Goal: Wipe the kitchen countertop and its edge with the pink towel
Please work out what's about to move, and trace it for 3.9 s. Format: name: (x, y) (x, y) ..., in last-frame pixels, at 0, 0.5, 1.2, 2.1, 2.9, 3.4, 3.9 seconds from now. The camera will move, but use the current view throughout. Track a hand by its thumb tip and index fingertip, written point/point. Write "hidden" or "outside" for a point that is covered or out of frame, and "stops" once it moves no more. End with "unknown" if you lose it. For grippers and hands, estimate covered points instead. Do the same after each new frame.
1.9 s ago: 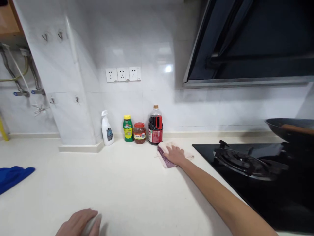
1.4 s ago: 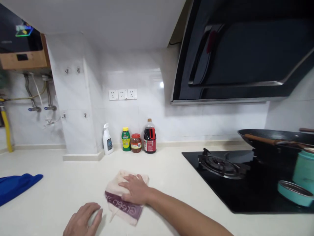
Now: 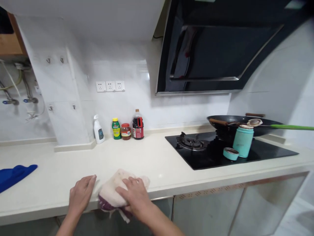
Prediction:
pink towel with purple border: (119, 192) (191, 181) (109, 197) (185, 182) (151, 170) (167, 171) (163, 158)
right hand: (122, 212)/(117, 189) (202, 193)/(190, 177) (113, 199)/(110, 194) (191, 195)/(179, 181) (157, 176)/(155, 165) (161, 176)/(160, 167) (160, 162)/(162, 155)

